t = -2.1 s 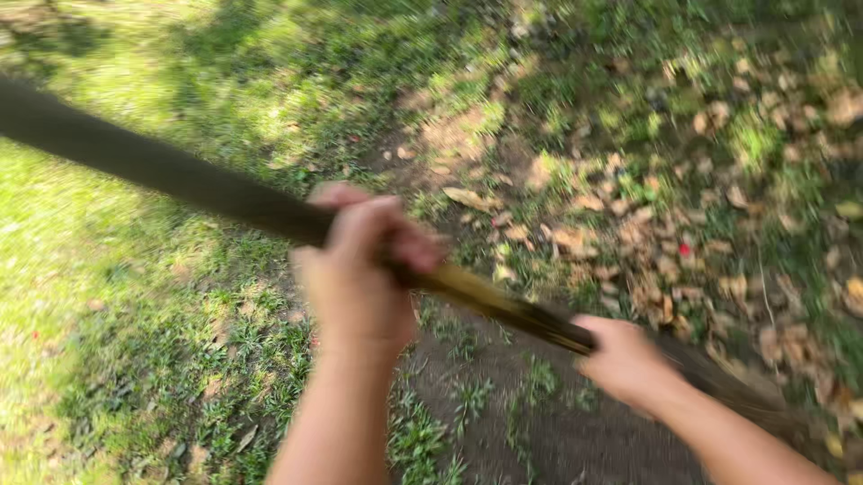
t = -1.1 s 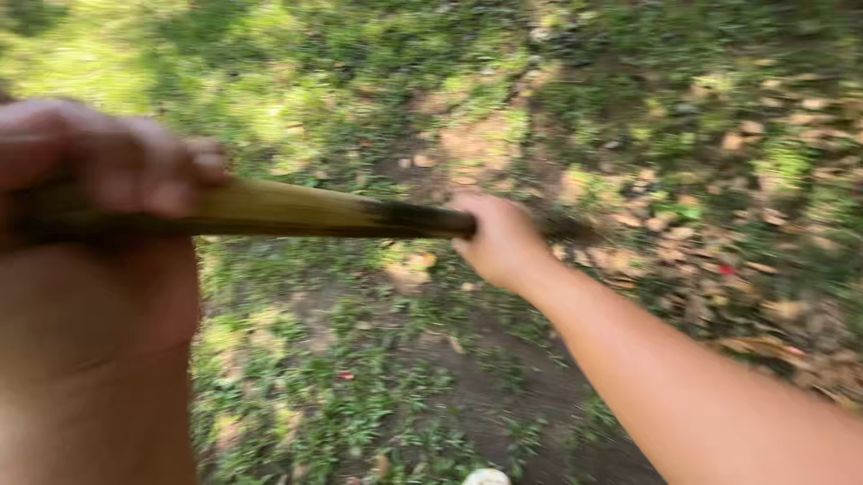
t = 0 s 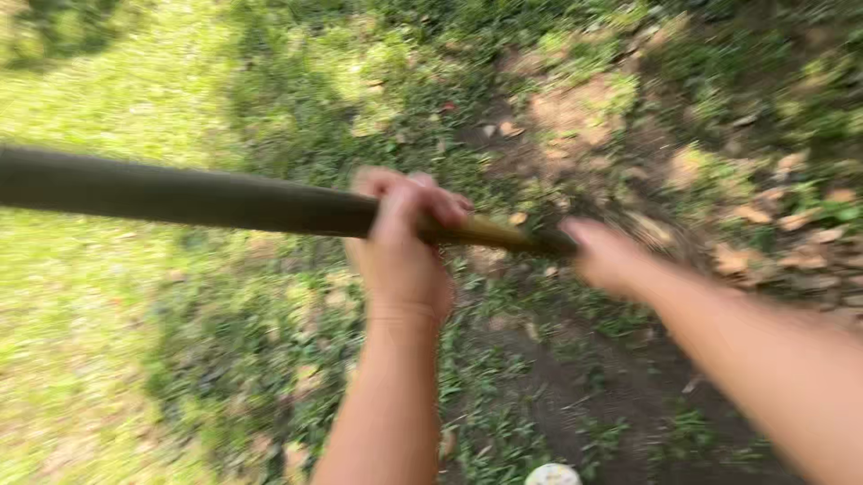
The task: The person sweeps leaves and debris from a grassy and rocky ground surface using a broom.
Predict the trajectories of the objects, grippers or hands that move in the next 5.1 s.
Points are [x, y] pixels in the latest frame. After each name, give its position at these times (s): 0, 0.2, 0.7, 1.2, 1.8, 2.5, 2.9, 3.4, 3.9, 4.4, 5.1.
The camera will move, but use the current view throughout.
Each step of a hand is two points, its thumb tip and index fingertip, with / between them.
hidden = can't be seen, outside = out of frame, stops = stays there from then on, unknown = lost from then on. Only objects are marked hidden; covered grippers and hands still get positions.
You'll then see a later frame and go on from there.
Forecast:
bamboo-handled stick broom: [496, 234] [540, 309] [306, 273] [319, 262] [466, 190] [526, 132] [530, 166] [380, 113] [382, 105] [538, 97] [724, 80]
left hand: [419, 178]/[407, 194] [431, 236]/[415, 246] [102, 243]/[104, 261] outside/[13, 295] [318, 137]/[315, 169] [444, 34]/[464, 70] [440, 41]/[416, 51] [305, 38]/[289, 49] [273, 41]/[259, 42] [431, 11]/[411, 17] outside
right hand: [586, 267]/[567, 239] [643, 362]/[646, 318] [407, 290]/[395, 278] [451, 263]/[445, 254] [556, 225]/[552, 212] [593, 186]/[586, 173] [624, 235]/[608, 212] [450, 157]/[433, 145] [452, 140]/[446, 129] [619, 151]/[607, 138] [734, 150]/[728, 136]

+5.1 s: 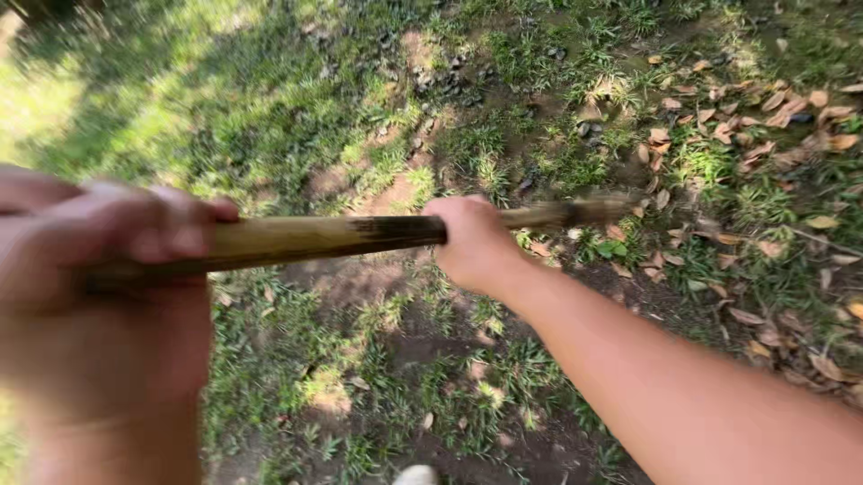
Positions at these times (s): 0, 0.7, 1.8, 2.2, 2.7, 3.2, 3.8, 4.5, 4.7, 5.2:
bamboo-handled stick broom: [344, 236] [432, 227] [562, 370] [688, 463] outside outside outside hidden outside outside
left hand: [120, 218]/[100, 237] [340, 216]/[322, 223] [347, 352]/[330, 421] [647, 463]/[623, 479] unknown
right hand: [445, 245]/[434, 235] [480, 240]/[472, 240] [646, 396]/[628, 367] [734, 470]/[706, 438] outside outside outside outside outside outside

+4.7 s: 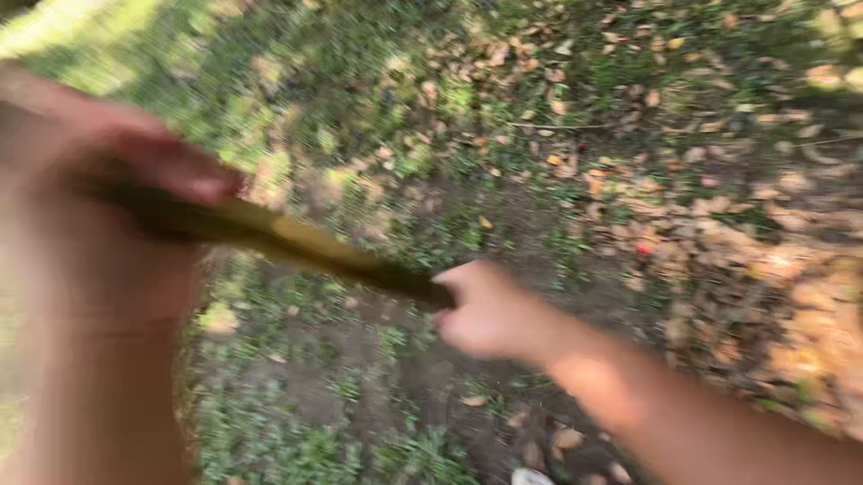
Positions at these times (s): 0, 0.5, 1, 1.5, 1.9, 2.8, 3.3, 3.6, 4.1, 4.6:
bamboo-handled stick broom: [344, 261] [387, 196] [398, 182] [315, 169] [264, 105] [270, 116] [186, 86] [270, 124] [121, 109] [147, 86]
left hand: [100, 139]/[142, 175] [246, 132]/[231, 154] [177, 101]/[190, 133] [162, 73]/[157, 89] [50, 47]/[60, 60] [153, 63]/[150, 70] outside [138, 58]/[133, 64] outside outside
right hand: [442, 321]/[438, 318] [456, 225]/[445, 216] [490, 208]/[479, 199] [401, 211]/[388, 198] [377, 140]/[371, 129] [341, 149]/[333, 135] [290, 119]/[282, 115] [361, 162]/[356, 155] [223, 142]/[219, 132] [279, 122]/[280, 117]

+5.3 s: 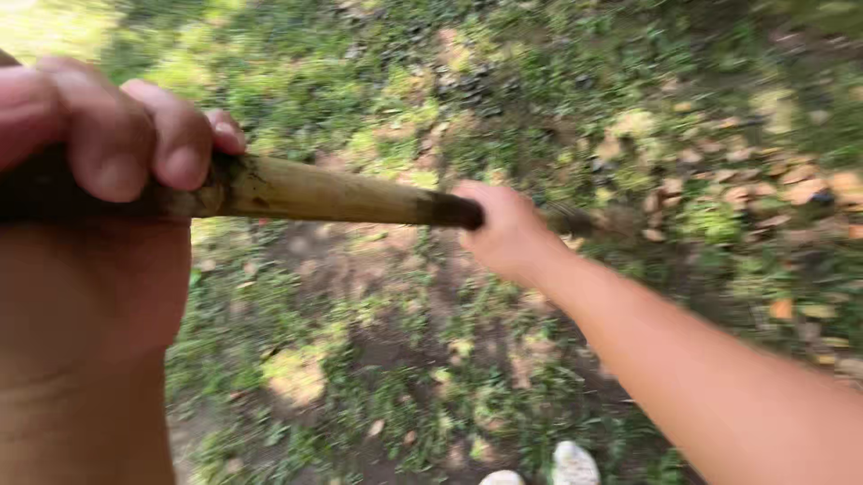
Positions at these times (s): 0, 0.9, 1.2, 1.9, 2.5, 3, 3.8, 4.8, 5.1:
bamboo-handled stick broom: [378, 201] [379, 286] [400, 278] [630, 352] [741, 408] [738, 329] [606, 245] [670, 141] [625, 161]
left hand: [128, 165]/[158, 233] [106, 219]/[111, 279] [222, 246]/[226, 290] [548, 254]/[526, 265] [751, 339]/[715, 342] [771, 296]/[737, 298] [544, 176]/[532, 183] [609, 38]/[621, 79] [600, 62]/[587, 77]
right hand: [467, 232]/[461, 220] [462, 308]/[451, 296] [472, 284]/[452, 265] [685, 410]/[665, 397] [760, 458]/[745, 437] [739, 352]/[737, 331] [650, 289]/[636, 261] [720, 208]/[723, 192] [645, 210]/[642, 204]

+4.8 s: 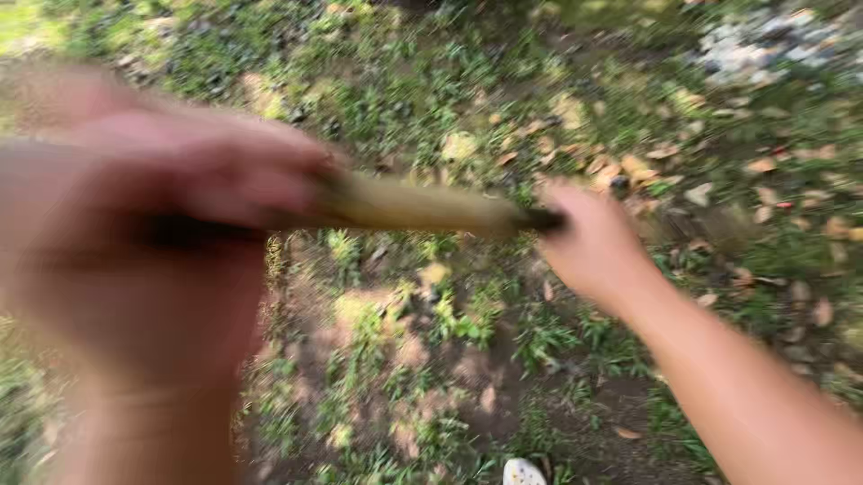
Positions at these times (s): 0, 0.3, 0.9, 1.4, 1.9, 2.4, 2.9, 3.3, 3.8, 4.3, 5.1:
bamboo-handled stick broom: [452, 212] [428, 229] [328, 247] [314, 200] [390, 173] [562, 236] [519, 297] [440, 311] [382, 321] [543, 428] [699, 348]
left hand: [246, 178]/[277, 225] [295, 179]/[283, 199] [47, 183]/[60, 223] [52, 214]/[49, 246] [188, 147]/[172, 166] [420, 140]/[415, 154] [389, 203]/[372, 220] [255, 297]/[253, 313] unknown
right hand: [549, 240]/[548, 224] [489, 251]/[486, 245] [416, 263]/[411, 253] [405, 197]/[400, 191] [478, 183]/[474, 174] [645, 287]/[644, 263] [569, 332]/[562, 317] [506, 321]/[500, 305] [492, 286]/[490, 280] [626, 440]/[617, 422] [710, 336]/[708, 323]

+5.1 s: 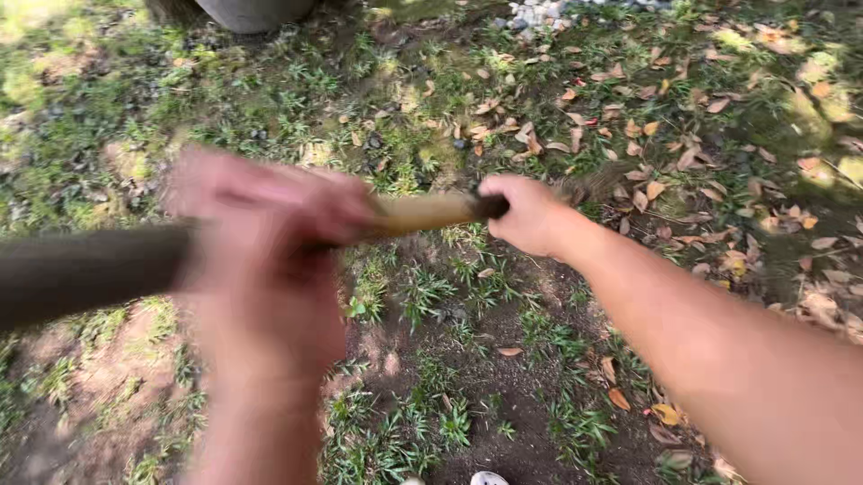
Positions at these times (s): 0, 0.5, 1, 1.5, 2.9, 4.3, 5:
bamboo-handled stick broom: [429, 212] [326, 155] [350, 172] [119, 121] [327, 98] [176, 53] [190, 184]
left hand: [297, 189]/[275, 194] [20, 118]/[7, 138] [195, 110]/[179, 120] outside [145, 2]/[137, 14] outside outside
right hand: [500, 228]/[496, 219] [451, 195]/[443, 168] [423, 192]/[416, 175] [246, 136]/[228, 125] [423, 147]/[418, 143] [293, 95]/[287, 95] [280, 199]/[279, 192]

